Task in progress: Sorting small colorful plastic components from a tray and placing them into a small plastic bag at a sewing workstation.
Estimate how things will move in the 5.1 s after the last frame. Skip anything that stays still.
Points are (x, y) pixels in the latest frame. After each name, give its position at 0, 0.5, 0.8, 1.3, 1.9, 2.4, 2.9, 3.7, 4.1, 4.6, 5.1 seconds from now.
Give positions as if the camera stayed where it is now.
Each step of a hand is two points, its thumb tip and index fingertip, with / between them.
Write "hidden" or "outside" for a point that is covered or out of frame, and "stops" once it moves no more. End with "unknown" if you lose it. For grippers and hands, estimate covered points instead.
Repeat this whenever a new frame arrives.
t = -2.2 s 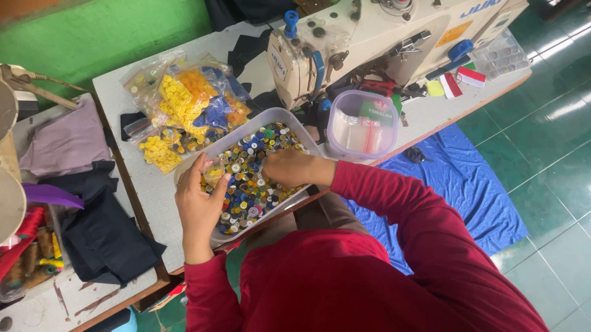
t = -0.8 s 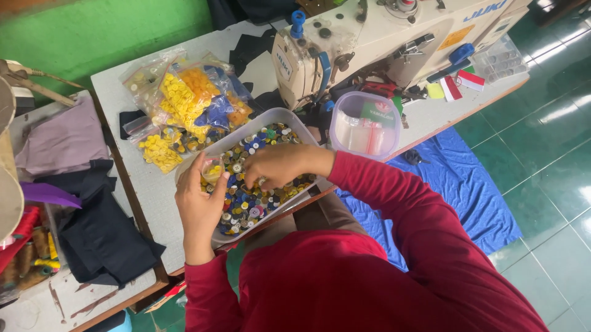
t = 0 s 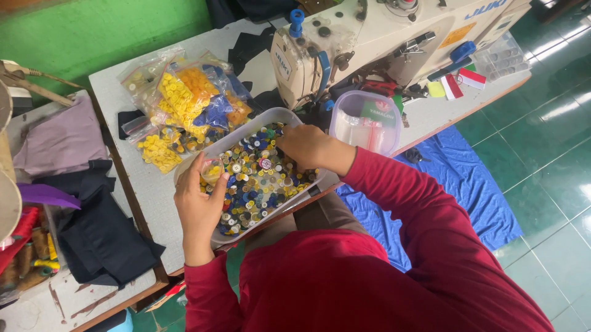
right hand: (301, 168)/(283, 145) (277, 141)/(272, 141) (276, 146)/(272, 146) (264, 187)/(264, 189) (247, 182)/(251, 182) (208, 165)/(206, 158) (255, 201)/(255, 199) (259, 179)/(257, 181) (260, 179)/(259, 181) (259, 183)/(259, 184) (262, 184)/(263, 185)

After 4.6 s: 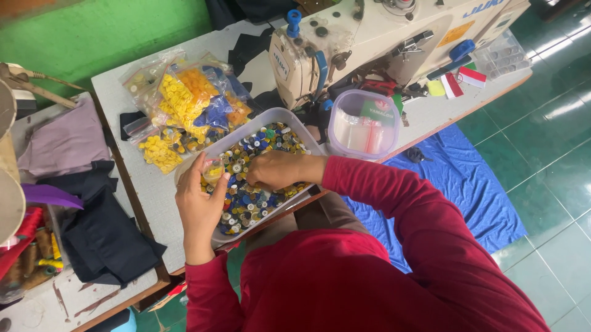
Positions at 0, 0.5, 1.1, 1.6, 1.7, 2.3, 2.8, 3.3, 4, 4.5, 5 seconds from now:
right hand: (258, 184)/(258, 185) (261, 185)/(262, 186) (238, 168)/(237, 170) (259, 188)/(255, 190) (259, 191)/(255, 191) (258, 192)/(256, 192) (259, 190)/(258, 191) (263, 194)/(258, 190) (220, 161)/(206, 165) (263, 168)/(263, 169) (260, 178)/(258, 172)

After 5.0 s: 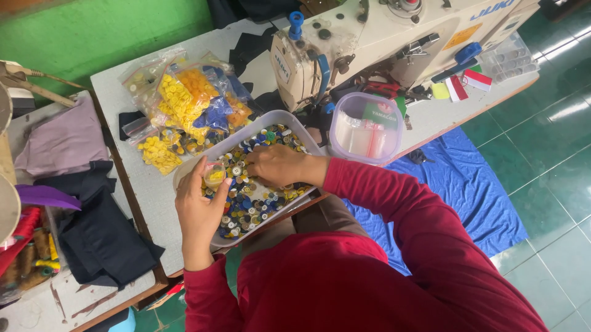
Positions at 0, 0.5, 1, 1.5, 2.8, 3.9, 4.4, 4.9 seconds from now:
right hand: (260, 179)/(258, 173) (244, 168)/(244, 166) (269, 165)/(261, 161) (260, 184)/(260, 180) (262, 162)/(259, 162) (214, 173)/(201, 174) (269, 177)/(269, 181) (269, 168)/(267, 169)

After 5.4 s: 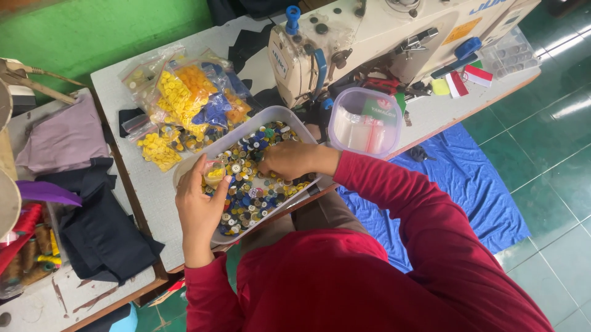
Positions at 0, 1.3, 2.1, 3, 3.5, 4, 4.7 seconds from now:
right hand: (275, 173)/(273, 175) (216, 168)/(213, 167) (279, 179)/(279, 174) (272, 175)/(276, 174) (277, 178)/(282, 177) (270, 184)/(273, 183) (271, 188)/(269, 184)

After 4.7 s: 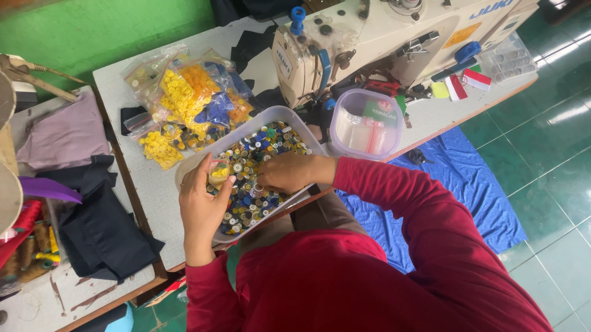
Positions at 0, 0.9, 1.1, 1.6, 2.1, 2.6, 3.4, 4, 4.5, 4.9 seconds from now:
right hand: (271, 188)/(269, 185) (274, 188)/(274, 188) (273, 188)/(270, 187) (265, 183)/(268, 185) (245, 142)/(244, 142) (252, 143)/(237, 146) (274, 169)/(274, 171) (270, 143)/(259, 141) (266, 142)/(260, 144) (261, 149)/(259, 148)

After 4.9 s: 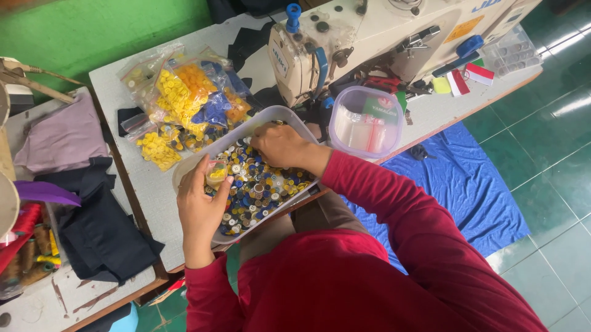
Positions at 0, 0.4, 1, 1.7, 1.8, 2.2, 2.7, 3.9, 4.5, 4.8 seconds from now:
right hand: (260, 148)/(258, 147) (264, 155)/(261, 150) (255, 155)/(256, 153) (243, 146)/(237, 146) (276, 141)/(269, 139) (251, 173)/(239, 162) (286, 156)/(286, 156) (263, 150)/(255, 154) (216, 162)/(208, 162) (266, 144)/(265, 145)

